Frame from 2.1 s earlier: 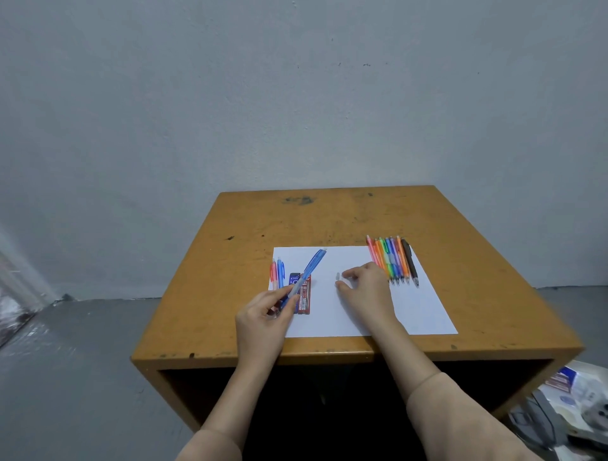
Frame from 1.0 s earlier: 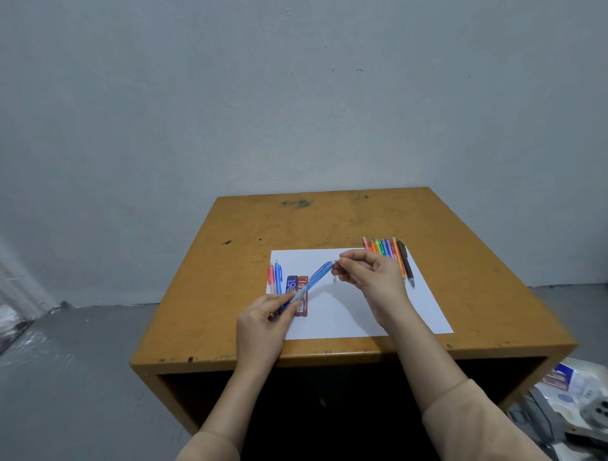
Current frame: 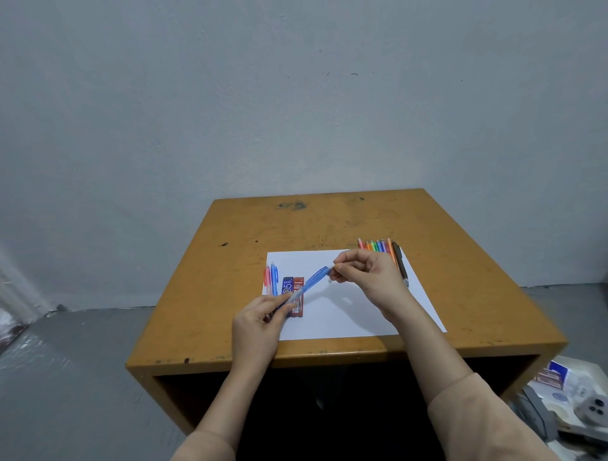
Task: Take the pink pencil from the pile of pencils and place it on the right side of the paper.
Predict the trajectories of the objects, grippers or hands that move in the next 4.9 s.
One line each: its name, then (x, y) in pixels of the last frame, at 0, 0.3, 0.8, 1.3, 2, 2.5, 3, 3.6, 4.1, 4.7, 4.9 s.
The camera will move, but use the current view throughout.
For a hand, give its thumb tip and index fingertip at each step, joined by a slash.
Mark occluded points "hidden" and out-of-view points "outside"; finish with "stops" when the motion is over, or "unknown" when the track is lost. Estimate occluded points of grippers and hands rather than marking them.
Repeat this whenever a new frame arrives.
blue mechanical pencil with translucent barrel: (299, 293) (300, 292) (299, 291) (299, 291) (296, 291) (296, 291) (298, 291) (298, 291) (296, 291) (317, 282) (332, 279)
small clear pencil cap: (329, 279) (329, 279) (329, 279) (329, 279) (329, 279) (330, 270) (331, 260) (330, 263) (324, 264) hidden hidden
left hand: (290, 305)/(288, 290) (288, 304)/(286, 290) (287, 304)/(284, 289) (286, 305)/(282, 290) (286, 304)/(282, 289) (288, 303)/(283, 288) (288, 304)/(283, 289) (288, 305)/(284, 289) (289, 305)/(284, 290) (305, 306)/(298, 290) (322, 307)/(318, 292)
right hand: (338, 266)/(332, 264) (337, 268)/(332, 267) (335, 269)/(335, 255) (336, 270)/(331, 263) (332, 275)/(332, 266) (331, 267)/(331, 262) (337, 256)/(332, 251) (333, 262)/(329, 259) (325, 267)/(322, 264) (341, 249)/(331, 249) (357, 240)/(342, 246)

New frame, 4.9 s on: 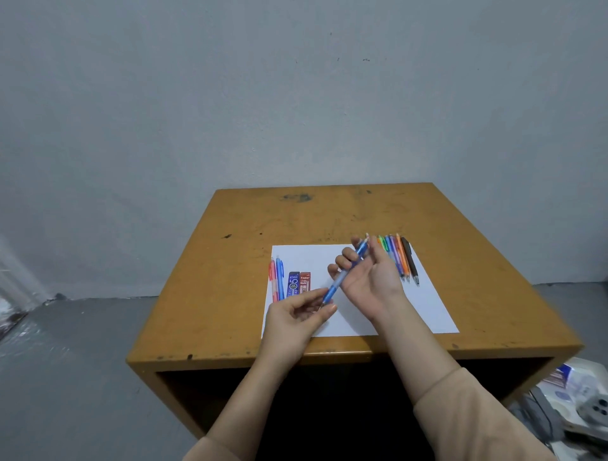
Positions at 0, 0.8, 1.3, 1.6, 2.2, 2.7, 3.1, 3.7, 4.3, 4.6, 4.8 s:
blue mechanical pencil with translucent barrel: (342, 276) (361, 276) (362, 277) (362, 277) (361, 274) (349, 276) (347, 273) (365, 255) (375, 251) (374, 257) (373, 259)
left hand: (332, 305)/(327, 289) (298, 286)/(340, 301) (303, 289)/(339, 304) (302, 288)/(339, 303) (329, 301)/(338, 297) (337, 310)/(335, 297) (336, 307)/(332, 296) (308, 287)/(306, 274) (265, 288)/(246, 271) stops
right hand: (369, 235)/(354, 241) (388, 245)/(385, 263) (390, 247)/(386, 262) (388, 247)/(385, 262) (384, 230)/(379, 253) (360, 226)/(342, 235) (346, 249)/(364, 222) (363, 225)/(371, 204) (366, 230)/(365, 216) (367, 233)/(367, 225) (371, 236)/(368, 226)

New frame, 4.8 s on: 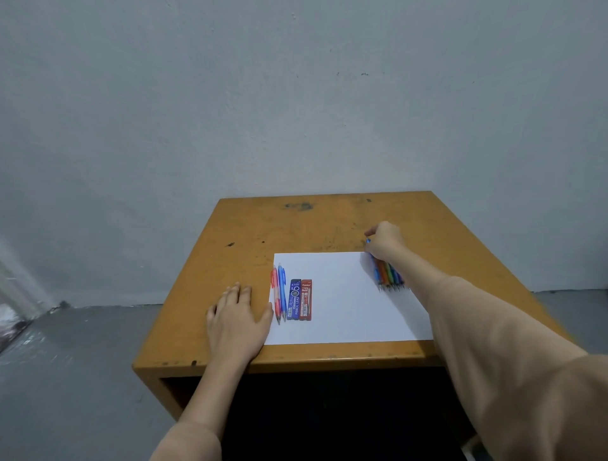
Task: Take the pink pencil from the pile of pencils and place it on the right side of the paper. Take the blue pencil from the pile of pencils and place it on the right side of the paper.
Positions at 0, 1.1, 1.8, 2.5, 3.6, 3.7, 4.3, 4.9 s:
bright blue mechanical pencil: (282, 292) (282, 292) (282, 292) (275, 282) (322, 292) (323, 302) (320, 296) (317, 297)
left hand: (268, 297)/(246, 279) (269, 297)/(248, 279) (268, 297)/(248, 280) (268, 296)/(247, 279) (307, 304)/(298, 286) (319, 309)/(311, 291) (300, 309)/(299, 292) (297, 307)/(294, 291)
right hand: (371, 243)/(368, 234) (349, 247)/(342, 242) (277, 281)/(283, 257) (274, 279)/(278, 253) (320, 274)/(334, 248) (325, 276)/(343, 251) (347, 271)/(346, 261) (349, 273)/(345, 268)

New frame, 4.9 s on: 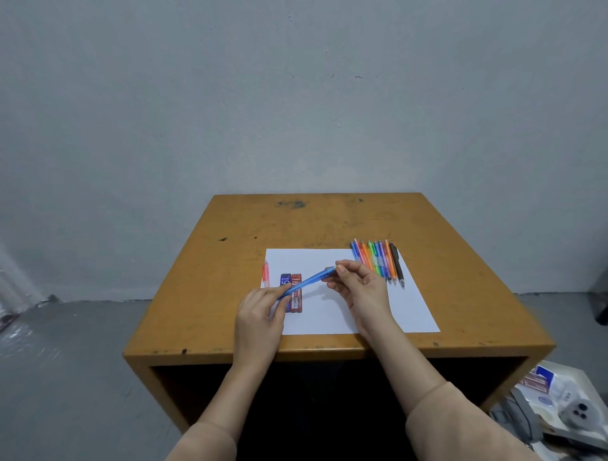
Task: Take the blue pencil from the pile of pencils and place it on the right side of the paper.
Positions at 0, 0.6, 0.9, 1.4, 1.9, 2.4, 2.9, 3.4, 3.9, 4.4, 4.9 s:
small clear pencil cap: (337, 267) (338, 265) (348, 260) (327, 286) stops
tiny white pencil eraser: hidden hidden (332, 263) (328, 258) (328, 260) (335, 269) (338, 274) (344, 278) (333, 292) stops
right hand: (338, 267)/(334, 262) (340, 264)/(334, 261) (350, 258)/(345, 256) (330, 280)/(329, 279) (327, 284)/(329, 282) (340, 268)/(338, 258) (341, 271)/(337, 268) (349, 271)/(345, 269) (334, 283)/(335, 282) (344, 271)/(341, 260) (318, 266)/(325, 249)

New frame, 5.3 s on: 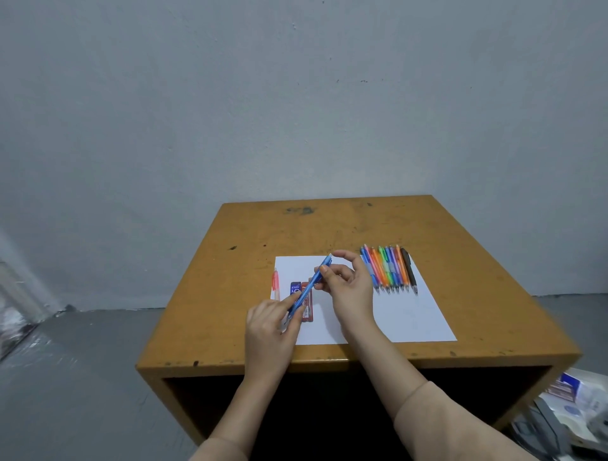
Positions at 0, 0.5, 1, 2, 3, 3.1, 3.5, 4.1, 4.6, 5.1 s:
bright blue mechanical pencil: (307, 290) (344, 279) (356, 305) (353, 310) stops
blue pencil lead case: (295, 296) (295, 296) (295, 296) (295, 296) (295, 296) (295, 296) (294, 301) (294, 298) (320, 281) (348, 282)
left hand: (302, 312)/(297, 297) (294, 302)/(290, 293) (268, 298)/(254, 282) (267, 301)/(251, 285) (266, 301)/(252, 284) (266, 301)/(252, 284) (266, 300)/(252, 284) (265, 302)/(253, 286) (285, 293)/(274, 280) (335, 306)/(326, 286)
right hand: (324, 265)/(331, 253) (349, 247)/(352, 234) (347, 272)/(348, 266) (349, 282)/(349, 276) (288, 308)/(297, 276) (286, 313)/(300, 284) (284, 314)/(297, 284) (290, 301)/(288, 261) (313, 284)/(315, 254) (340, 282)/(349, 256)

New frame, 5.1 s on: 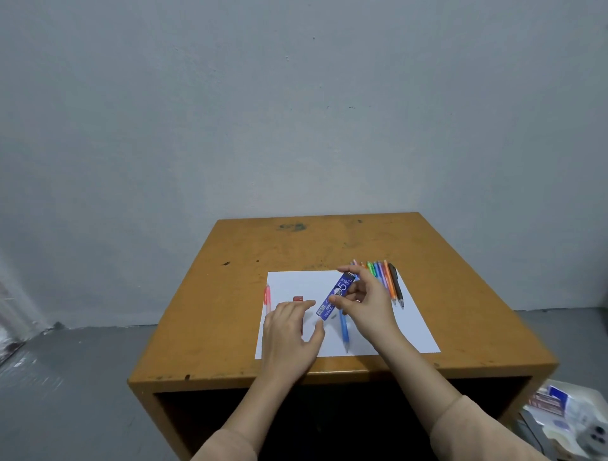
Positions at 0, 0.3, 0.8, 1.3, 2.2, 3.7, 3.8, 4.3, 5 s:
blue pencil lead case: (335, 296) (330, 302) (327, 301) (323, 299) (322, 297) (334, 292) (331, 298) (321, 300) (320, 302)
left hand: (323, 319)/(316, 300) (325, 325)/(317, 310) (320, 326)/(310, 308) (312, 316)/(305, 299) (314, 317)/(304, 301) (300, 294)/(319, 297) (293, 298)/(313, 301) (288, 303)/(312, 307) (292, 303)/(314, 309)
right hand: (329, 296)/(337, 271) (325, 301)/(334, 277) (329, 295)/(335, 278) (348, 283)/(338, 276) (348, 278)/(335, 272) (346, 303)/(332, 255) (343, 307)/(327, 258) (343, 307)/(319, 288) (341, 308)/(314, 283)

